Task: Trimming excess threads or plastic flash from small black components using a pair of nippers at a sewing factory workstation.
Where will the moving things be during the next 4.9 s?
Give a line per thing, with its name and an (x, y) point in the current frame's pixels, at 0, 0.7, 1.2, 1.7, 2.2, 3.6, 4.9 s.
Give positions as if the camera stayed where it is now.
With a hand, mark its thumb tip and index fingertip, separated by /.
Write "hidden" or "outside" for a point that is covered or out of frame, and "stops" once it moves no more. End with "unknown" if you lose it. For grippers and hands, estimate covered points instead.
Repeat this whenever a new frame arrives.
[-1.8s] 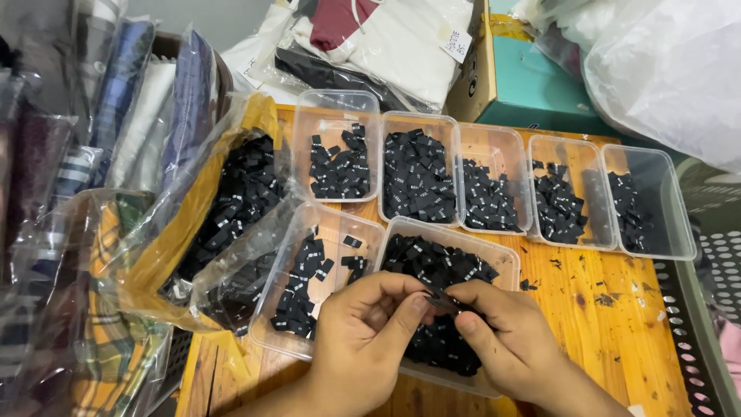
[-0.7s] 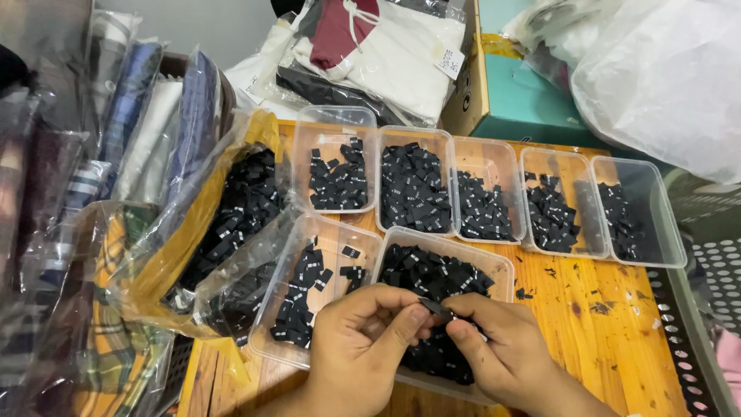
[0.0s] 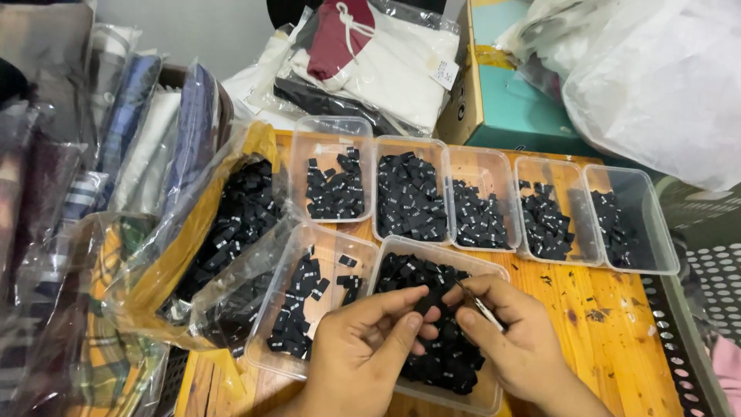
black thread nippers with white handle: (480, 308) (486, 295) (463, 216) (451, 214) (463, 201) (489, 315) (516, 310)
small black size label: (430, 301) (440, 315) hidden hidden hidden hidden hidden
left hand: (421, 317)/(427, 286) (401, 315)/(425, 278) (384, 298)/(400, 283) (381, 290)/(395, 278) (383, 291)/(395, 279) (399, 291)/(397, 284) (441, 291)/(445, 284)
right hand: (463, 312)/(450, 297) (454, 300)/(457, 307) (446, 222)/(446, 222) (441, 223)/(442, 210) (449, 212)/(452, 207) (474, 313)/(476, 304) (457, 307)/(511, 320)

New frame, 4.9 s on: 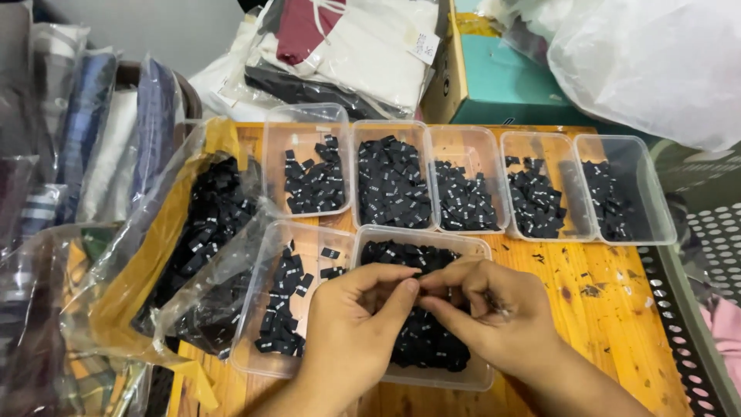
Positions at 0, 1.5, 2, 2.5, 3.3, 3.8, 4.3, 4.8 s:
black thread nippers with white handle: (491, 301) hidden hidden (484, 304) (484, 297) (482, 303) (445, 304) (442, 310)
small black size label: (418, 281) hidden hidden (425, 312) (431, 302) (428, 304) (400, 286) (398, 293)
left hand: (416, 285)/(420, 278) (417, 308)/(419, 272) (420, 305)/(423, 275) (416, 313)/(417, 271) (404, 296)/(402, 268) (424, 312)/(431, 295) (392, 292)/(397, 280) (392, 299)/(398, 285)

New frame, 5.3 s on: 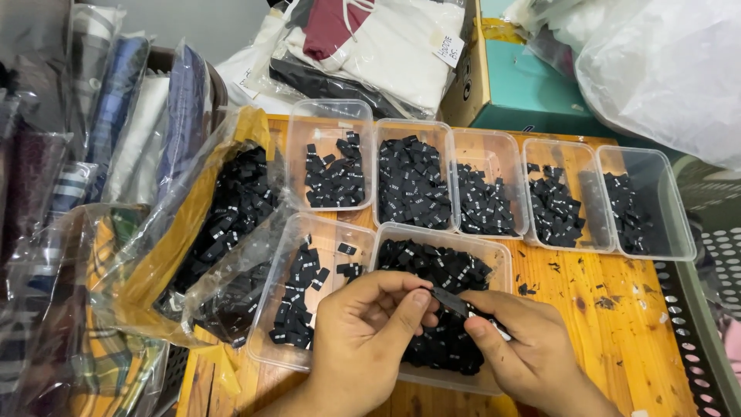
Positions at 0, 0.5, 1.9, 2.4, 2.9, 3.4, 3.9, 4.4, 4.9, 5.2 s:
black thread nippers with white handle: (464, 308) (464, 307) (486, 301) (488, 309) (477, 304) (467, 312) stops
left hand: (423, 296)/(429, 288) (424, 296)/(428, 288) (419, 297)/(445, 286) (425, 296)/(437, 289) (426, 296)/(429, 286) (427, 301)/(431, 298) stops
right hand: (472, 321)/(457, 306) (473, 320)/(456, 308) (496, 315)/(473, 291) (493, 325)/(474, 296) (483, 314)/(467, 296) (473, 324)/(459, 304) (473, 325)/(456, 304) stops

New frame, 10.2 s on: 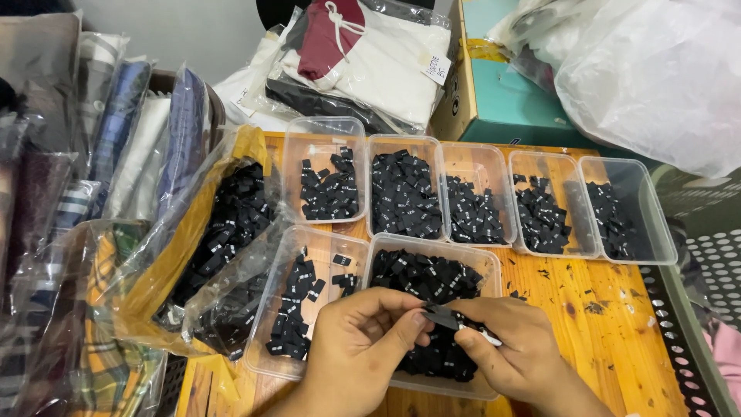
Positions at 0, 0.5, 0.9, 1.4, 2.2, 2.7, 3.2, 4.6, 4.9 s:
black thread nippers with white handle: (457, 321) (456, 321) (456, 322) (455, 321) (455, 323) (456, 323) (455, 325) (479, 307) (482, 305)
left hand: (423, 317)/(426, 310) (422, 317)/(426, 314) (423, 319)/(424, 313) (422, 317)/(424, 314) (425, 320)/(427, 317) (425, 318)/(427, 318) (426, 322)/(427, 322) (423, 317)/(426, 308) (422, 315)/(424, 293)
right hand: (462, 333)/(443, 313) (461, 335)/(443, 315) (460, 335)/(442, 315) (459, 334)/(443, 314) (460, 338)/(443, 315) (460, 337)/(443, 316) (459, 338)/(443, 317) (480, 319)/(464, 302) (483, 318)/(469, 291)

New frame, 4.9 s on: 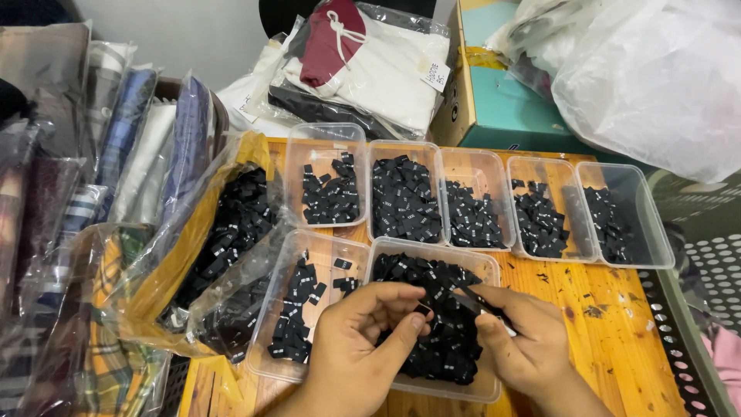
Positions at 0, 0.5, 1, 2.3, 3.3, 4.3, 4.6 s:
black thread nippers with white handle: (480, 307) (493, 295) (493, 287) (486, 319) (467, 249) (442, 324) (493, 309)
left hand: (421, 317)/(423, 294) (414, 310)/(415, 296) (406, 310)/(415, 304) (350, 315)/(349, 311) (321, 284)/(324, 279) (377, 297)/(378, 292) (410, 320)/(415, 307)
right hand: (481, 319)/(468, 293) (494, 306)/(481, 279) (495, 296)/(485, 272) (457, 318)/(454, 316) (445, 244)/(450, 257) (451, 337)/(469, 330) (440, 334)/(472, 324)

